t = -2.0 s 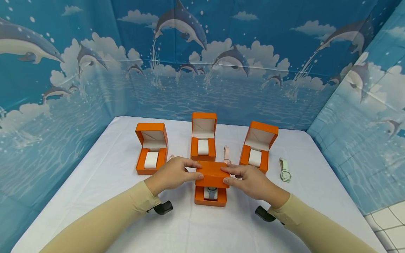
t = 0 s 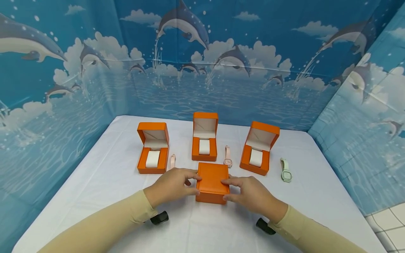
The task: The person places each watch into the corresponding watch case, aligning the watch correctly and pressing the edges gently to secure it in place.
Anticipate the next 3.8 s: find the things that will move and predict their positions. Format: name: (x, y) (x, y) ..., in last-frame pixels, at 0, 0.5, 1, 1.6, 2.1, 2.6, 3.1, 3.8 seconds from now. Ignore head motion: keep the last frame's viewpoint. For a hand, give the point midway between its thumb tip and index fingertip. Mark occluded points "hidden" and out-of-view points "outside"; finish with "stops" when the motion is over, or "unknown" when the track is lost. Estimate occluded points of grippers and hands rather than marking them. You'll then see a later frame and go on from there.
orange watch case: (212, 183) (204, 189) stops
pink wristwatch: (173, 162) (173, 162) (173, 162) (173, 162) (173, 162) (173, 162) (173, 162) (151, 171)
left hand: (207, 186) (181, 161) (161, 154) stops
right hand: (228, 190) (225, 180) (194, 163) (175, 153) (175, 168) (173, 165) (180, 170) (179, 172)

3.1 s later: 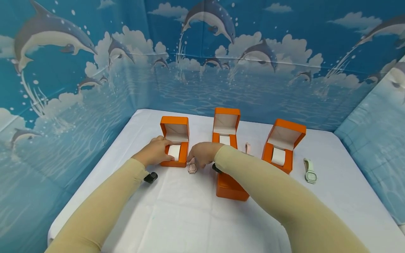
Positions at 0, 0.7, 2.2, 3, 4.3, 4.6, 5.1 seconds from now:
pink wristwatch: (192, 168) (194, 167) (194, 167) (193, 169) (203, 163) (210, 160) (219, 158)
right hand: (200, 166) (200, 168) (201, 165) (202, 169) (208, 164) (215, 162) (223, 160)

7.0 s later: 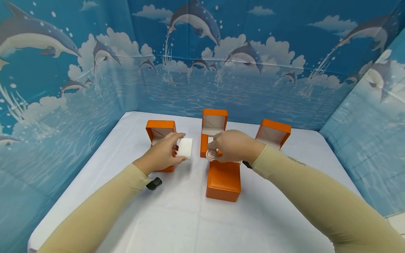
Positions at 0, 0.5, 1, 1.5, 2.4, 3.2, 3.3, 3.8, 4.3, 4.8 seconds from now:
pink wristwatch: (211, 154) (211, 157) (210, 156) (211, 154) (210, 150) (213, 146) stops
white watch cushion: (185, 148) (198, 148) (201, 147) (202, 149) (204, 147) (204, 144) stops
left hand: (192, 147) (204, 147) (208, 146) (209, 150) (211, 148) (211, 144) stops
right hand: (219, 157) (218, 158) (219, 158) (220, 157) (218, 152) (218, 147) (218, 147) stops

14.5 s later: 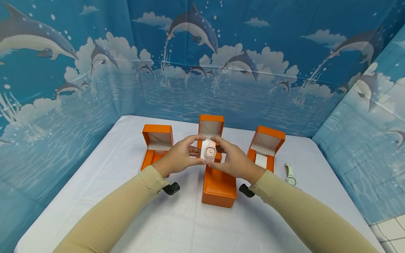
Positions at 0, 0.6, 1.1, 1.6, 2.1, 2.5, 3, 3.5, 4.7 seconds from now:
pink wristwatch: (210, 153) (210, 152) (210, 152) (209, 152) (208, 151) (209, 151) (208, 151) (207, 151) (202, 150)
right hand: (214, 152) (214, 152) (214, 150) (214, 148) (212, 151) (212, 151) (212, 150) (212, 149) (205, 148)

